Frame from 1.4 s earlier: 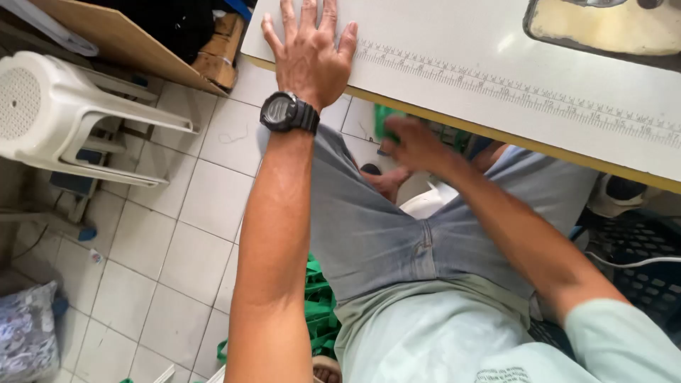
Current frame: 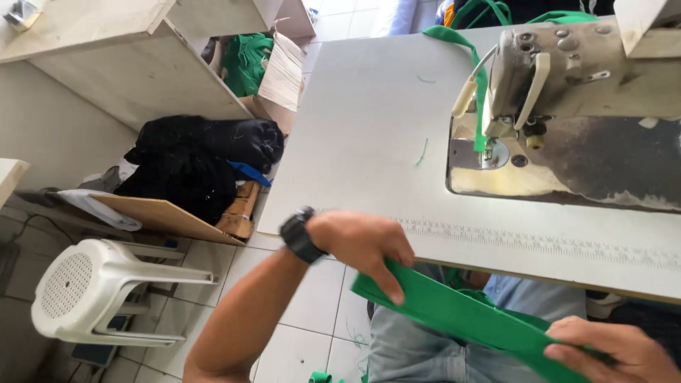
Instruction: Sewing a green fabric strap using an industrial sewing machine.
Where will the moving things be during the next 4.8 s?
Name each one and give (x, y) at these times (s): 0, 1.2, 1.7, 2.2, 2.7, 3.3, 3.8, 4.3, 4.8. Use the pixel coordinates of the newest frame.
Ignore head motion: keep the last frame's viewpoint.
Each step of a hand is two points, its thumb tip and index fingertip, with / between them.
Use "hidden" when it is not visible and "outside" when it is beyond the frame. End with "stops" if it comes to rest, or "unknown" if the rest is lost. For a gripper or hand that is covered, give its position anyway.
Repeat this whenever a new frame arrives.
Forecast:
green fabric strap: (473, 321) (495, 210) (508, 204) (513, 198) (507, 199) (495, 206) (477, 218) (475, 224) (470, 227)
left hand: (401, 303)/(379, 272) (436, 151)/(451, 150) (440, 180)/(448, 166) (446, 168)/(437, 170) (448, 166)/(421, 167) (438, 160)/(427, 125) (441, 152)/(435, 140) (443, 149)/(444, 149) (472, 154)/(475, 156)
right hand: (551, 357)/(556, 352) (526, 245)/(520, 231) (544, 248)/(538, 230) (548, 223)/(561, 230) (548, 229)/(577, 212) (525, 236)/(528, 226) (495, 252)/(495, 247) (494, 255)/(493, 262) (470, 260)/(473, 261)

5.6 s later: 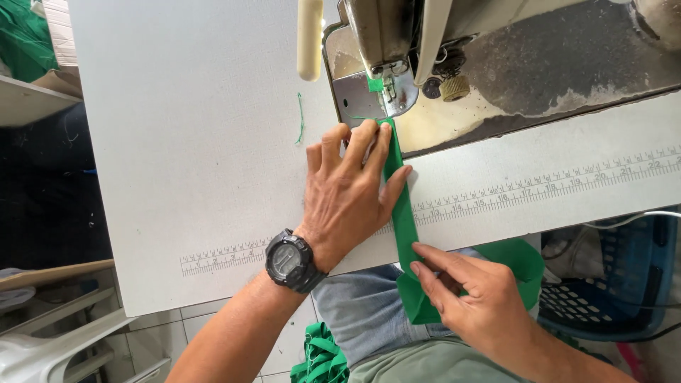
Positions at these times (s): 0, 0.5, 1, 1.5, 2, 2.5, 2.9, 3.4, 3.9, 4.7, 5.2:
green fabric strap: (404, 226) (408, 205) (405, 196) (404, 196) (403, 196) (402, 192) (402, 193) (404, 187) (421, 259) (420, 240) (415, 238)
left hand: (409, 169)/(385, 126) (414, 136)/(382, 96) (414, 131)/(386, 95) (414, 132)/(382, 98) (411, 132)/(381, 100) (412, 132)/(381, 102) (412, 123)/(379, 93) (424, 323)/(388, 264) (458, 380)/(441, 369) (456, 374)/(436, 377) (445, 374)/outside
right hand: (415, 273)/(414, 250) (408, 239)/(411, 230) (408, 198)/(406, 180) (408, 196)/(405, 180) (407, 197)/(406, 184) (405, 196)/(406, 182) (402, 188)/(405, 174) (444, 296)/(446, 247) (449, 332)/(437, 345) (435, 287)/(439, 284) (441, 292)/(426, 285)

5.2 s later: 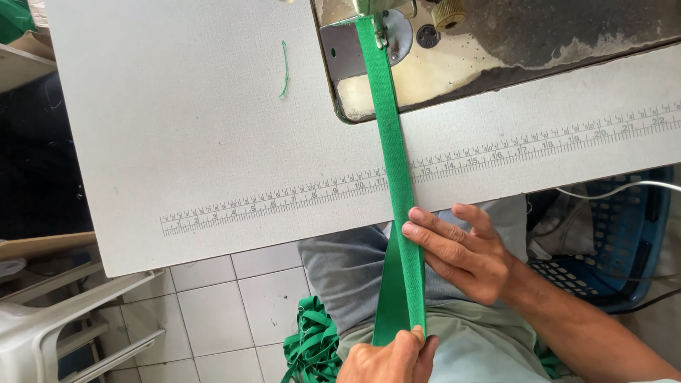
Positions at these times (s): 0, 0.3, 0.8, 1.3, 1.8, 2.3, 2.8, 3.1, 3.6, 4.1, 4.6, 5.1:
green fabric strap: (402, 197) (401, 196) (408, 186) (405, 162) (402, 154) (401, 145) (400, 151) (399, 150) (403, 149) (400, 134) (395, 118) (397, 124)
left hand: (429, 336)/(408, 350) (427, 336)/(405, 344) (412, 163)/(398, 124) (417, 173)/(405, 127) (416, 173)/(404, 119) (416, 164)/(404, 106) (409, 142)/(399, 81) (394, 120)/(394, 91) (393, 137)/(397, 115) (403, 144)/(395, 123) (396, 136)/(401, 125) (396, 127)/(402, 115)
right hand: (427, 251)/(412, 244) (428, 252)/(417, 250) (441, 248)/(436, 251) (439, 248)/(431, 248) (437, 245)/(428, 239) (428, 226)/(427, 222) (417, 202)/(410, 194) (420, 186)/(412, 186) (425, 193)/(414, 188) (428, 185)/(411, 182) (432, 179)/(410, 176) (432, 165)/(415, 170)

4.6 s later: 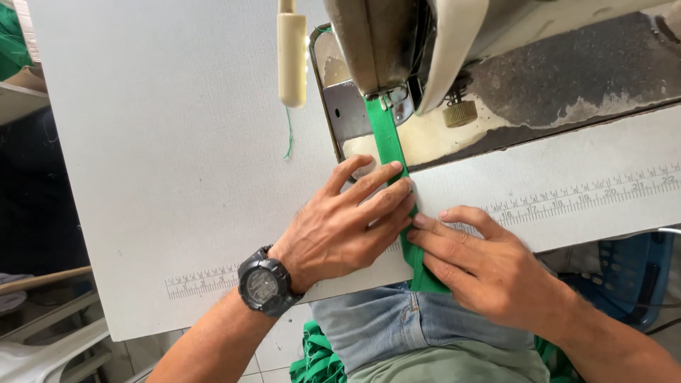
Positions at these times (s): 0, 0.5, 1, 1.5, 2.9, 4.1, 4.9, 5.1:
green fabric strap: (403, 197) (405, 199) (399, 197) (395, 183) (414, 249) (413, 239) (414, 225) (411, 221)
left hand: (404, 215)/(409, 201) (403, 203)/(409, 189) (345, 61)/(326, 66) (362, 62)/(361, 73) outside (464, 371)/outside (352, 69)/(349, 69) (347, 74)/(354, 75)
right hand: (443, 257)/(419, 248) (442, 242)/(424, 240) (426, 223)/(415, 229) (424, 221)/(417, 228) (443, 327)/(445, 338) (444, 310)/(432, 308) (439, 310)/(444, 308) (436, 311)/(440, 306)

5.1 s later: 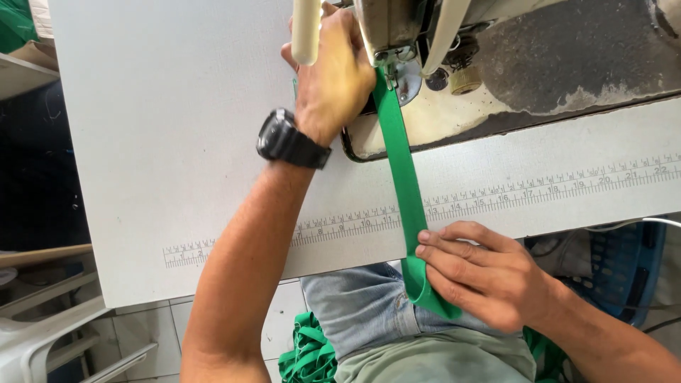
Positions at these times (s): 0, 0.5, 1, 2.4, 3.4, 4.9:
green fabric strap: (408, 191) (405, 176) (397, 167) (416, 229) (415, 218) (414, 199)
left hand: (353, 49)/(360, 50) (355, 39)/(359, 1) outside (448, 371)/(433, 365) (441, 351)/(421, 319) (419, 202)/(414, 139)
right hand: (428, 274)/(432, 271) (429, 244)/(428, 242) (409, 183)/(411, 191) (443, 278)/(434, 273) (444, 289)/(433, 278) (436, 278)/(434, 273)

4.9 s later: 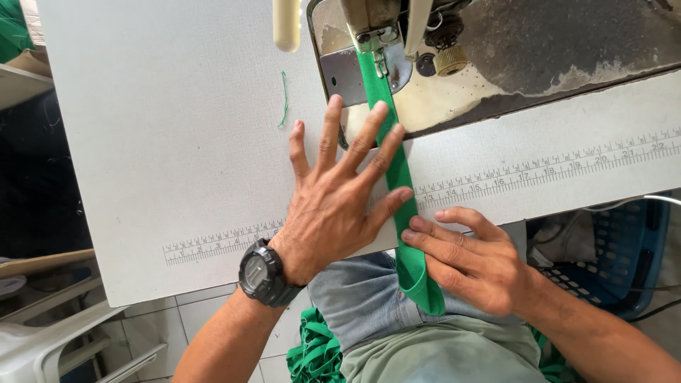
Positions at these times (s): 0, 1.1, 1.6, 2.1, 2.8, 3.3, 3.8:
green fabric strap: (401, 186) (397, 170) (389, 151) (389, 141) (412, 207) (410, 213) (409, 201)
left hand: (406, 189)/(398, 126) (366, 21)/(366, 6) (278, 35)/outside outside (439, 334)/(414, 338) (450, 343)/(434, 341) (442, 347)/(423, 347)
right hand: (425, 264)/(424, 259) (420, 252)/(422, 244) (409, 168)/(404, 179) (425, 158)/(400, 152) (442, 269)/(436, 249) (441, 272)/(432, 264) (442, 273)/(439, 272)

